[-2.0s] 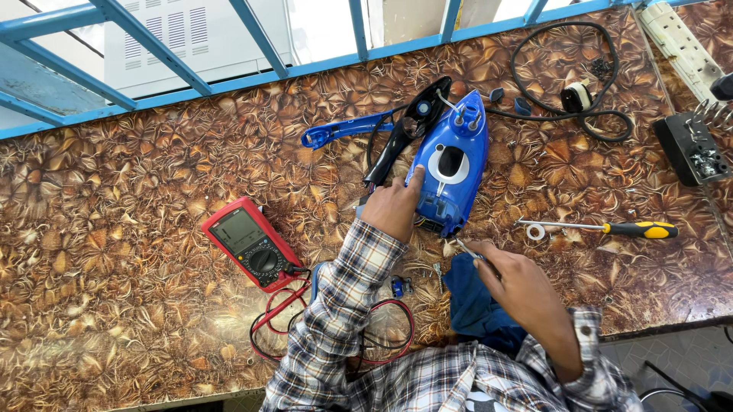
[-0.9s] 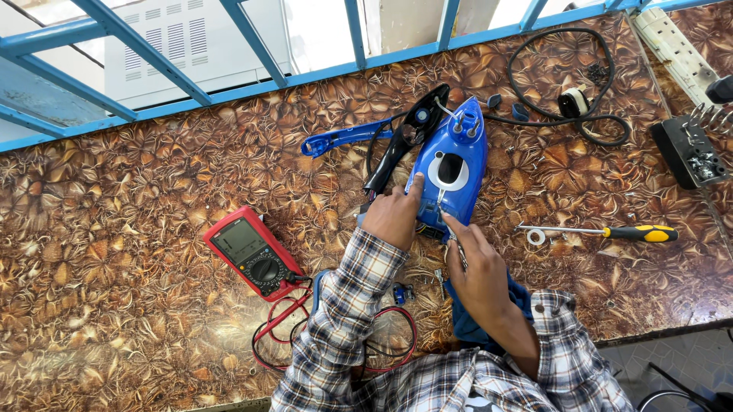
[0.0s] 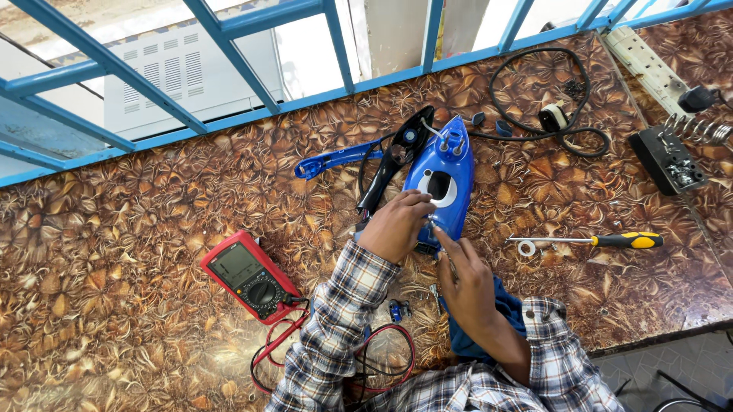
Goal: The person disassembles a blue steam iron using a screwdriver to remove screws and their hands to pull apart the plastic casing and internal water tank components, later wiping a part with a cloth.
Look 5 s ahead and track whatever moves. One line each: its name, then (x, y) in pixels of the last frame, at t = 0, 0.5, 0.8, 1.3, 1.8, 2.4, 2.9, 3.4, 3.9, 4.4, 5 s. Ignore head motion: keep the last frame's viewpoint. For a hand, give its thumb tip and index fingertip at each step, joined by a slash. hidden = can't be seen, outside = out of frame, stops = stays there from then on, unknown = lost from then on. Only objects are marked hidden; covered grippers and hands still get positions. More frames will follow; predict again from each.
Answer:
clear-handled tester screwdriver: (446, 254) (451, 245) (454, 246) (442, 245) (441, 247) (448, 264) (447, 266) (447, 267) (458, 261) (474, 233) (482, 230)
left hand: (427, 220)/(437, 209) (432, 212)/(433, 211) (432, 207)/(427, 212) (434, 203)/(431, 207) (432, 211)/(430, 212) (420, 224)/(431, 211) (423, 221)/(426, 214) (430, 224)/(428, 209) (422, 211)/(429, 211) (429, 219)/(433, 204) (432, 214)/(429, 207)
right hand: (444, 257)/(435, 229) (449, 248)/(437, 224) (454, 250)/(440, 223) (437, 256)/(436, 228) (439, 260)/(433, 233) (443, 273)/(435, 243) (444, 275)/(436, 244) (445, 277)/(436, 245) (460, 274)/(452, 247) (476, 239)/(469, 227) (476, 238)/(476, 221)

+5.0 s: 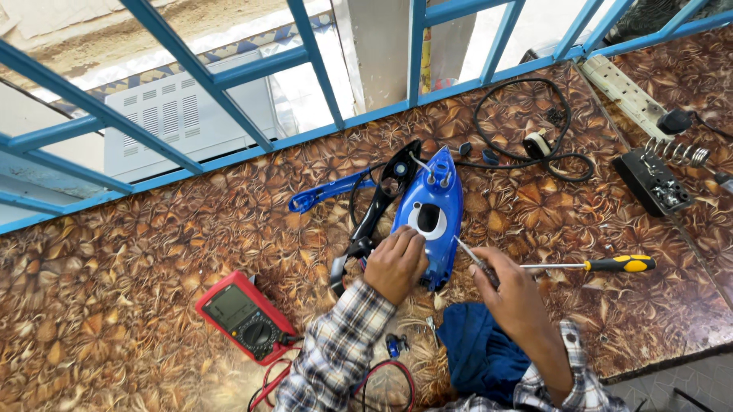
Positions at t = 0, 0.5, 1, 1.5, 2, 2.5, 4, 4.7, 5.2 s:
blue steam iron: (428, 217) (431, 208) (428, 199) (428, 201) (429, 200) (430, 209) (427, 225) stops
clear-handled tester screwdriver: (478, 262) (478, 241) (474, 241) (474, 243) (473, 240) (473, 238) (505, 244) stops
left hand: (426, 248)/(424, 241) (425, 242)/(430, 235) (418, 236)/(431, 233) (419, 234)/(431, 233) (423, 240)/(433, 234) (426, 255)/(430, 250) (448, 283)/(400, 235) (414, 244)/(392, 234) (418, 238)/(396, 231)
right hand: (472, 271)/(472, 252) (465, 239)/(467, 225) (456, 239)/(466, 228) (455, 242)/(466, 230) (456, 243)/(467, 228) (456, 241)/(467, 227) (507, 254)/(498, 230) stops

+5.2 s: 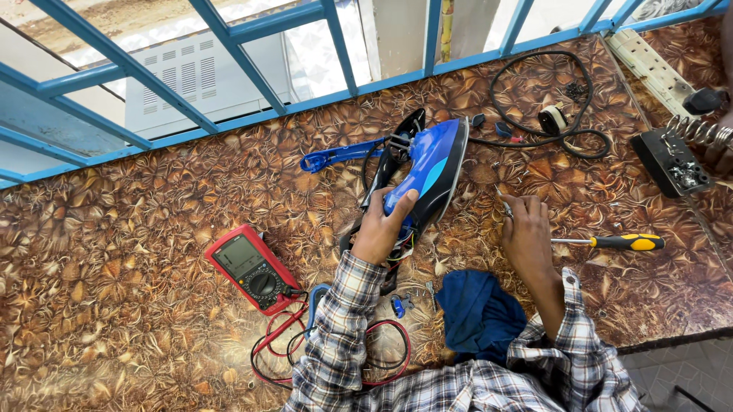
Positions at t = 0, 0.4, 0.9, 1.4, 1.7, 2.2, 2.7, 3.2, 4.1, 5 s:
blue steam iron: (424, 180) (434, 185) (461, 196) (451, 199) (450, 196) (444, 202) (449, 205) (449, 203) (464, 222) (463, 268)
left hand: (417, 192)/(398, 190) (407, 179)/(394, 181) (437, 217)/(425, 192) (425, 288)/(430, 277) (401, 252)/(400, 243) (402, 262)/(385, 249) (415, 279)/(417, 267) (419, 265)/(412, 248) (410, 271)/(383, 210) (457, 345)/(412, 230)
right hand: (512, 220)/(503, 199) (508, 222)/(502, 201) (443, 253)/(460, 208) (436, 250)/(438, 213) (432, 257)/(430, 221) (400, 247)/(396, 219) (403, 251)/(403, 219) (412, 260)/(406, 240) (450, 227)/(444, 190) (475, 243)/(479, 194)

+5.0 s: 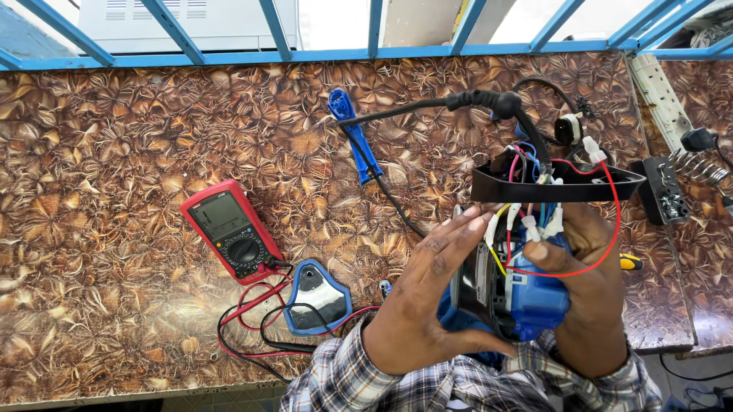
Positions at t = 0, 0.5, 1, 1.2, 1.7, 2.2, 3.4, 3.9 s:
blue steam iron: (518, 275) (507, 279) (523, 282) (532, 284) (514, 283) (520, 285) (485, 291) (478, 309)
left hand: (510, 359)/(479, 226) (500, 373)/(472, 237) (512, 303)/(529, 291) (526, 346)/(499, 280) (526, 355)/(458, 329) (506, 335)/(482, 317) (467, 315)/(431, 267) (468, 312)/(468, 283)
right hand: (527, 248)/(534, 195) (504, 259)/(504, 216) (510, 263)/(509, 221) (524, 267)/(511, 228) (539, 264)/(543, 225) (557, 275)/(567, 235) (555, 332)/(551, 320) (643, 323)/(636, 312)

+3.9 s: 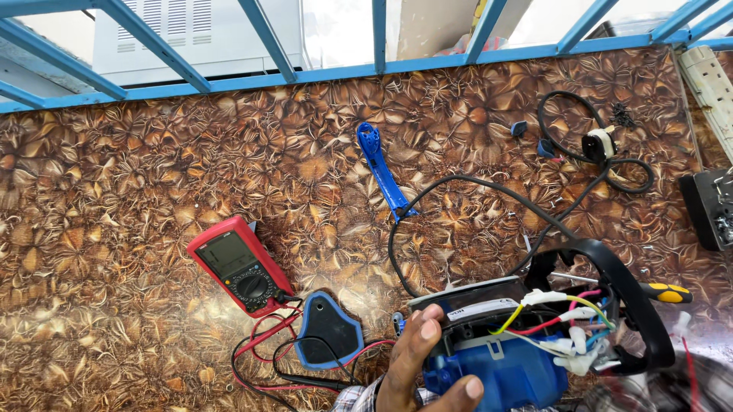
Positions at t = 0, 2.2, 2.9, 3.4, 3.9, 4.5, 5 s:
blue steam iron: (498, 347) (493, 342) (494, 349) (494, 356) (515, 363) (516, 377) (521, 384)
left hand: (478, 392)/(475, 368) (481, 400)/(478, 376) (462, 386)/(466, 381) (461, 384)/(458, 389) outside/(472, 376) outside/(474, 347) (464, 410)/(463, 350)
right hand: (694, 356)/(685, 344) (535, 337)/(539, 325) (530, 353)/(534, 342) (525, 358)/(530, 348) (545, 339)/(552, 323) (559, 351)/(565, 323) (553, 357)/(554, 336)

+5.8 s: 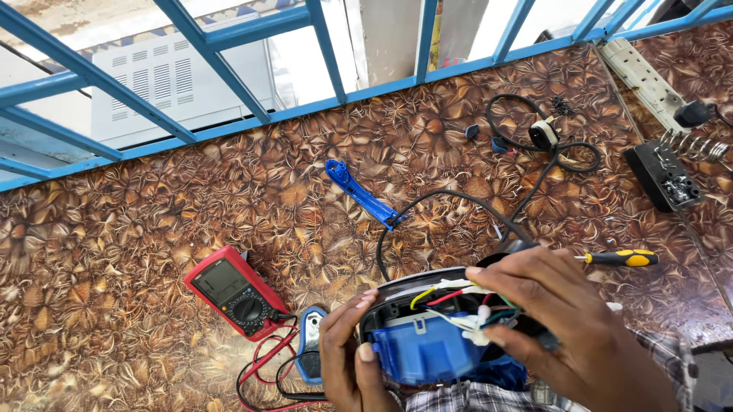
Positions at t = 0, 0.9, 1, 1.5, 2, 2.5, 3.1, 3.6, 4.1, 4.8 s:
blue steam iron: (429, 330) (432, 300) (438, 296) (436, 285) (444, 285) (466, 319) (467, 328) (464, 334) (455, 331) (452, 338)
clear-handled tester screwdriver: (500, 238) (500, 238) (500, 238) (549, 247) (593, 331) (576, 404) (494, 411) (515, 411) (475, 407) (490, 404)
left hand: (363, 346)/(368, 305) (467, 358)/(400, 310) (469, 354)/(408, 303) (465, 346)/(405, 294) (447, 359)/(422, 285) (456, 400)/(439, 332) (441, 404)/(433, 340) (442, 409)/(437, 344) (435, 404)/(428, 335) outside/(427, 340)
right hand: (491, 329)/(472, 273) (588, 229)/(578, 217) (547, 247)/(547, 242) (563, 258)/(555, 238) (604, 347)/(637, 347) outside/(567, 391) outside outside/(490, 411) outside outside

